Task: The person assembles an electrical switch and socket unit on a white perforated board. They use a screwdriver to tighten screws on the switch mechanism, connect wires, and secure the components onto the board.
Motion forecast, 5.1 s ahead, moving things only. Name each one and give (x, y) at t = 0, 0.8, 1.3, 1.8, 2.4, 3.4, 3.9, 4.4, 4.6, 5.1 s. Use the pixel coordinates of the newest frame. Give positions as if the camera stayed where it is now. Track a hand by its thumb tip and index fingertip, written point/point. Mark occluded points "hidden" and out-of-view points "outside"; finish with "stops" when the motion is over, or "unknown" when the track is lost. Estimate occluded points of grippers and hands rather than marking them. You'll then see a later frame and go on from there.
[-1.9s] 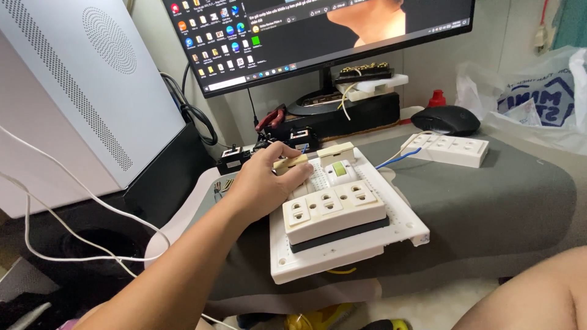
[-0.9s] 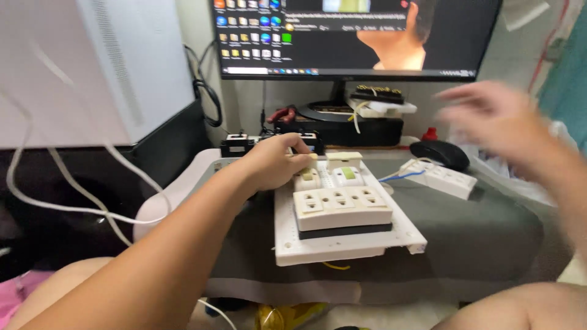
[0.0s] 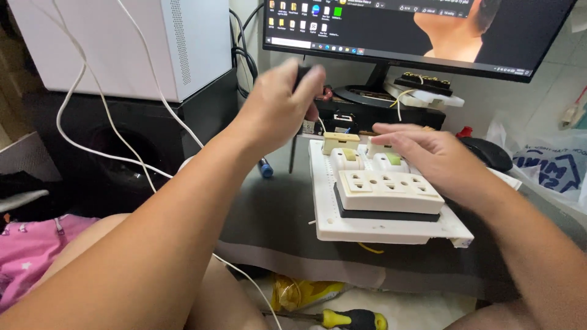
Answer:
black-handled screwdriver: (298, 115) (389, 102) (389, 106) (384, 102) (389, 103) (376, 104) (376, 104) (383, 105) stops
left hand: (322, 69)/(317, 94) (400, 74)/(424, 23) (401, 76)/(413, 41) (405, 80)/(408, 39) (396, 81)/(408, 38) (391, 82)/(387, 40) (400, 82)/(389, 40) (402, 87)/(397, 40) (391, 84)/(396, 39) (394, 93)/(392, 38)
right hand: (391, 138)/(368, 143) (352, 194)/(357, 188) (358, 161)/(363, 170) (357, 169)/(363, 174) (358, 169)/(362, 175) (358, 169)/(361, 175) (358, 172)/(362, 178) (362, 177)/(366, 178) (362, 177)/(366, 177) (360, 197)/(360, 175)

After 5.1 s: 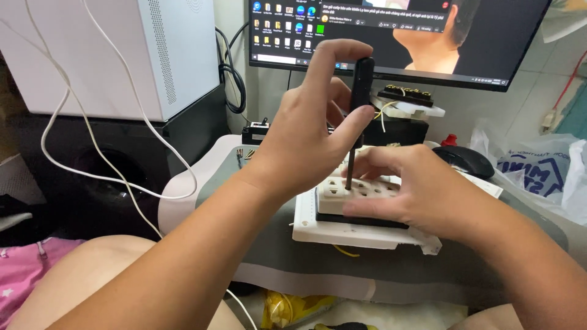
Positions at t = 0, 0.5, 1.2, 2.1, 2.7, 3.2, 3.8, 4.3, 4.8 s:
black-handled screwdriver: (358, 122) (349, 121) (382, 126) (386, 126) (391, 126) (387, 127) (390, 126) (390, 124) (341, 87)
white three-outlet socket cover: (360, 195) (360, 195) (360, 195) (360, 195) (360, 195) (360, 195) (360, 195) (365, 195) (372, 182)
left hand: (369, 110)/(363, 60) (359, 103)/(352, 59) (387, 110)/(391, 61) (402, 111)/(403, 67) (394, 105)/(403, 64) (401, 104)/(403, 66) (397, 104)/(399, 67) (396, 108)/(398, 62) (332, 59)/(303, 32)
right hand: (345, 210)/(345, 188) (347, 211)/(344, 186) (370, 217)/(368, 191) (367, 215)/(364, 193) (368, 216)/(368, 193) (368, 218)/(372, 192) (368, 214)/(367, 184) (370, 210)/(366, 180) (380, 196)/(373, 163)

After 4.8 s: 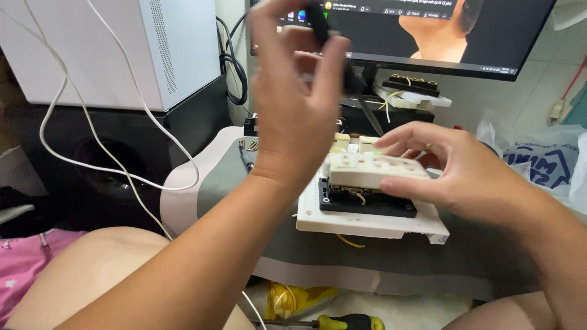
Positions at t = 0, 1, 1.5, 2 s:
black-handled screwdriver: (347, 72) (301, 90) (332, 117) (330, 132)
white three-outlet socket cover: (378, 171) (400, 144) (403, 145) (411, 147)
left hand: (338, 42)/(307, 13) (292, 66)/(266, 43) (338, 85)/(332, 44) (338, 103)/(335, 65)
right hand: (386, 186)/(378, 153) (415, 150)/(404, 139) (390, 140)/(381, 143) (344, 210)/(339, 181)

